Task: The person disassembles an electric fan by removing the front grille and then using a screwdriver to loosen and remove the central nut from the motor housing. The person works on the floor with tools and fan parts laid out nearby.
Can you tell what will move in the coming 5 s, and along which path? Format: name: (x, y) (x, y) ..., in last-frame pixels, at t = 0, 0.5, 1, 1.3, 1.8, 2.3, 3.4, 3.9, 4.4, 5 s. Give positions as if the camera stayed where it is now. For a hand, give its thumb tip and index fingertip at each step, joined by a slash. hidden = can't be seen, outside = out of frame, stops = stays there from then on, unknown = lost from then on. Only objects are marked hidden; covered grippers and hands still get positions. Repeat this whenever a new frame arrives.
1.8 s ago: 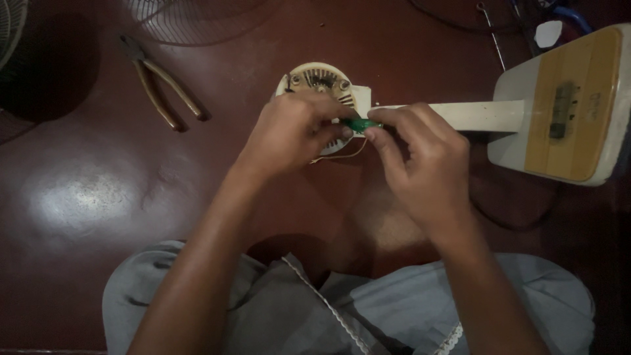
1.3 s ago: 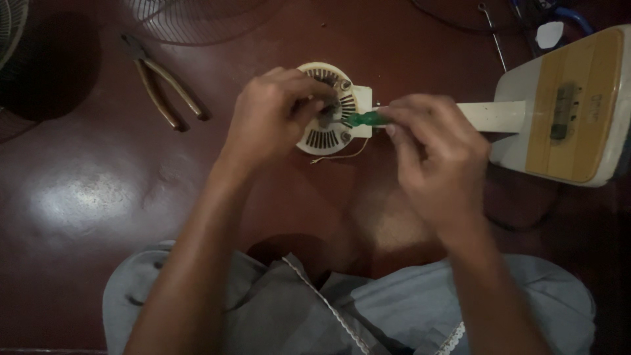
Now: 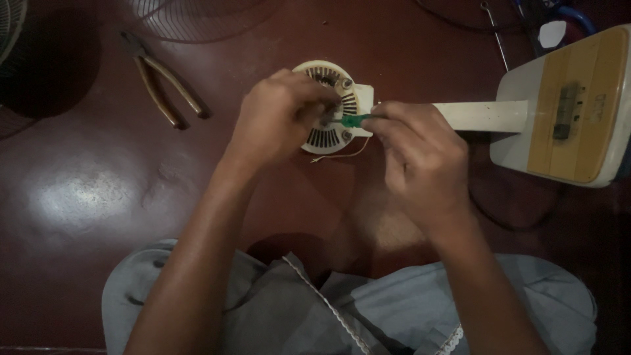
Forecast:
green-handled screwdriver: (355, 120) (354, 122) (352, 122) (354, 124) (353, 122) (355, 123) (350, 123) (351, 127) (356, 126) (403, 108)
left hand: (319, 104)/(335, 94) (320, 105)/(335, 95) (320, 107)/(335, 96) (327, 113)/(340, 100) (326, 122)/(351, 109) (346, 135)/(360, 115) (318, 100)/(332, 89) (330, 133)/(345, 114) (334, 125)/(343, 111) (323, 128)/(328, 123)
right hand: (385, 131)/(371, 120) (385, 132)/(370, 122) (384, 133)/(369, 123) (383, 134)/(369, 123) (382, 135)/(369, 124) (381, 136)/(367, 122) (379, 135)/(366, 120) (375, 143)/(358, 131) (367, 137)/(369, 117) (417, 112)/(418, 95)

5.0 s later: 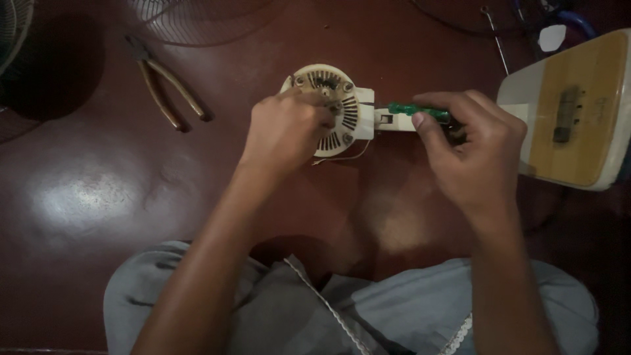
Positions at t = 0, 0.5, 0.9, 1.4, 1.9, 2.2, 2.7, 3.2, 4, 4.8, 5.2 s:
green-handled screwdriver: (404, 109) (410, 103) (436, 123) (328, 64) (421, 78) (412, 123) (415, 123) (363, 52) (385, 67) (421, 67) (423, 71)
cream electric fan body with motor and yellow base: (467, 118) (467, 118) (467, 118) (467, 118) (463, 119) (457, 128) (457, 127) (444, 99) (454, 98) (477, 94) (477, 93)
left hand: (325, 128)/(330, 124) (325, 98)/(313, 92) (316, 62)/(299, 81) (309, 58)/(305, 80) (300, 97)/(279, 80) (300, 102)/(286, 88) (299, 96)/(287, 85) (298, 82)/(290, 74) (300, 78)/(294, 74) (295, 78)/(289, 84) (294, 77)/(284, 88)
right hand: (419, 113)/(420, 96) (425, 107)/(430, 98) (460, 74)/(451, 88) (314, 78)/(308, 62) (398, 74)/(400, 81) (395, 118)/(393, 124) (399, 115)/(395, 120) (355, 61)/(357, 60) (382, 56)/(387, 44) (424, 84)/(429, 59) (415, 77)/(415, 69)

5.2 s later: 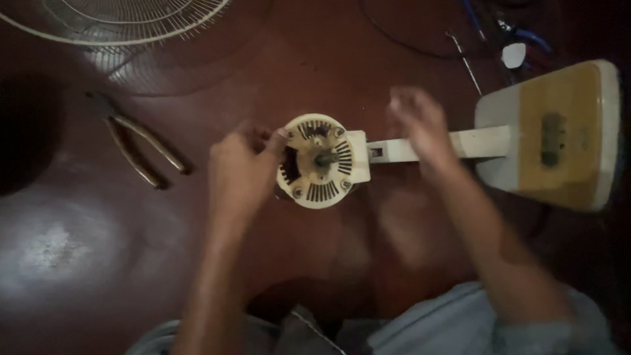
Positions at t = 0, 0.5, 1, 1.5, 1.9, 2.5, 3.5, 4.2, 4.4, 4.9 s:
green-handled screwdriver: (397, 102) (404, 114) stops
cream electric fan body with motor and yellow base: (461, 143) (457, 148) stops
left hand: (281, 132)/(270, 140) (275, 130)/(266, 142) (276, 130)/(269, 144) (278, 129)/(269, 142) (275, 128)/(271, 145) (278, 127)/(272, 137) (284, 129)/(280, 143) (292, 157)/(275, 175) (300, 177)/(282, 191) (299, 182)/(281, 188)
right hand: (393, 111)/(390, 102) (361, 156)/(355, 158) (358, 155)/(355, 154) (346, 177)/(337, 177) (349, 174)/(340, 182) (356, 156)/(355, 165) (347, 133)/(345, 132) (378, 149)/(376, 147) (370, 168)/(362, 172) (340, 174)/(335, 167)

